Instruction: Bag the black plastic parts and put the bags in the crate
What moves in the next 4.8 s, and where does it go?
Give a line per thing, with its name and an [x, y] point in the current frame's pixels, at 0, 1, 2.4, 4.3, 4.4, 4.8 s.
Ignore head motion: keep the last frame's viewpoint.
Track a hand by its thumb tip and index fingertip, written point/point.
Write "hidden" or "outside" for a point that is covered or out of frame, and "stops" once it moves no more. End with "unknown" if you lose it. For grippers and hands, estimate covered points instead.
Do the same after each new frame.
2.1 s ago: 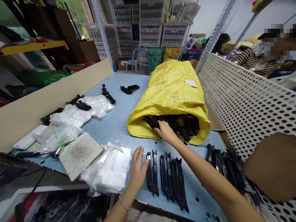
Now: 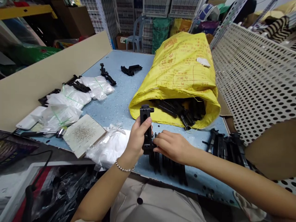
black plastic part: [147, 129] [140, 137] [146, 142] [149, 145] stops
black plastic part: hidden hidden hidden [169, 116] [168, 124] [155, 153]
left hand: [151, 118]/[151, 121] [141, 128]/[136, 124] [147, 131]/[150, 136] unknown
right hand: [155, 151]/[155, 147] [150, 126]/[153, 128] [155, 162]/[154, 161] [176, 127]/[174, 122] [172, 141]/[171, 131] [167, 140]/[167, 136]

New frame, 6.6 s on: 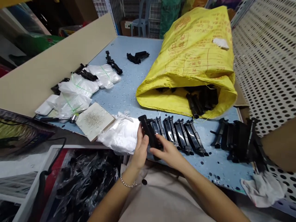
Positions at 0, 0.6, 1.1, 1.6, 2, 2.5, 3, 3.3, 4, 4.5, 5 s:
black plastic part: [159, 128] [159, 128] [159, 128] [159, 128] [159, 128] [159, 128] [152, 144] [147, 132] [149, 127] [156, 147] [143, 155]
black plastic part: [150, 136] [147, 136] [147, 135] [154, 132] [160, 150] [132, 141] hidden hidden hidden hidden hidden
clear plastic bag: hidden [139, 147] [139, 145] [142, 139] [143, 132] [129, 136] hidden hidden hidden hidden hidden
clear plastic bag: hidden hidden hidden hidden hidden hidden hidden [123, 131] [134, 137] [143, 130] [140, 138]
left hand: [146, 135]/[142, 126] [140, 141]/[138, 143] [139, 141]/[138, 142] [135, 145]/[141, 143] [138, 142]/[141, 132] [135, 171]/[144, 156] unknown
right hand: [152, 150]/[152, 138] [151, 144]/[146, 143] [152, 142]/[147, 144] [158, 141]/[153, 140] [167, 157]/[158, 159] [145, 162]/[136, 154] [156, 131]/[150, 134] [154, 137]/[149, 132] [148, 135]/[146, 136] [164, 155]/[157, 158] [146, 154]/[141, 151]

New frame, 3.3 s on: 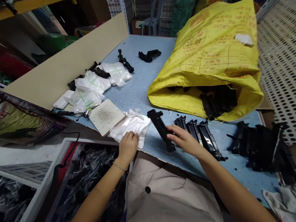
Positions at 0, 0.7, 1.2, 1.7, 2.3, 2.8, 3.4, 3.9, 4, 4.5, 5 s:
black plastic part: [194, 131] [194, 131] [194, 131] [194, 131] [194, 131] [194, 131] [194, 131] [194, 131] [194, 131] [200, 137] [172, 144]
black plastic part: [181, 123] [181, 123] [181, 123] [181, 123] [176, 138] [178, 133] [194, 128] [189, 161] [196, 148] [120, 182] hidden
black plastic part: [161, 130] [163, 125] [171, 147] [158, 153] [116, 169] hidden hidden hidden hidden hidden hidden
clear plastic bag: [134, 128] [146, 135] [155, 128] [154, 136] [116, 168] hidden hidden hidden hidden hidden hidden
clear plastic bag: hidden hidden hidden hidden hidden [163, 154] [166, 132] [187, 123] [184, 120] [119, 172] hidden
left hand: [139, 138]/[139, 138] [144, 133]/[139, 134] [147, 135]/[152, 126] [148, 162]/[162, 149] [117, 183]/[120, 176] [163, 135]/[158, 125] [153, 135]/[157, 132] [168, 131]/[169, 119] [169, 136]/[174, 123] [127, 189]/[131, 182] unknown
right hand: [168, 136]/[162, 131] [162, 133]/[158, 134] [179, 156]/[170, 158] [159, 153]/[154, 150] [178, 126]/[169, 127] [176, 145]/[168, 143] [183, 138]/[178, 134] [196, 176]/[185, 179] [194, 158]/[184, 159] [192, 139]/[184, 129] [181, 139]/[177, 138]

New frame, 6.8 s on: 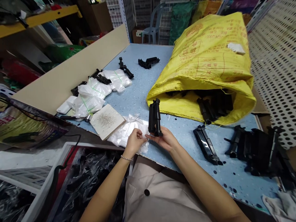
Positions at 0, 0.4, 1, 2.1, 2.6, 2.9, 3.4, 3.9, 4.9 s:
black plastic part: [155, 118] [153, 119] [153, 119] [155, 124] [156, 147] [158, 140] [126, 182] hidden hidden
black plastic part: [207, 145] [207, 145] [207, 145] [207, 145] [207, 145] [207, 145] [207, 145] [207, 145] [227, 135]
clear plastic bag: [143, 139] [143, 141] [144, 142] [147, 143] [150, 131] [153, 134] [121, 177] hidden hidden
clear plastic bag: hidden hidden hidden hidden hidden [164, 131] [173, 138] [165, 133] [193, 135]
left hand: [147, 140]/[141, 136] [144, 138]/[138, 135] [147, 140]/[141, 137] [138, 142]/[142, 142] [138, 138]/[143, 127] [149, 152]/[160, 136] [127, 191]/[132, 180] [147, 175]/[145, 178] [176, 139]/[177, 141]
right hand: [154, 129]/[155, 129] [153, 126]/[152, 129] [155, 128]/[154, 130] [156, 131]/[155, 135] [162, 154]/[159, 158] [159, 148]/[157, 151] [167, 142]/[164, 137] [150, 142]/[144, 134] [212, 143]/[203, 140]

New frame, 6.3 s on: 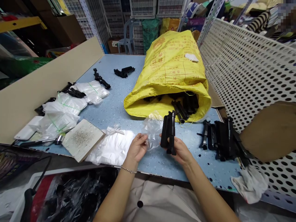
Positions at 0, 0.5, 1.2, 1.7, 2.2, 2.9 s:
black plastic part: [168, 132] [172, 131] [170, 144] hidden hidden hidden
black plastic part: [178, 112] [178, 112] [178, 112] [179, 107] [164, 120] [152, 135]
clear plastic bag: [153, 130] [155, 134] [170, 136] hidden hidden hidden
left hand: [150, 137]/[145, 139] [145, 139]/[145, 140] [163, 154]/[168, 139] unknown
right hand: [167, 139]/[161, 138] [171, 137]/[166, 138] [171, 151]/[170, 148] [178, 115]/[179, 111] [169, 126]/[167, 123] [162, 141]/[162, 145]

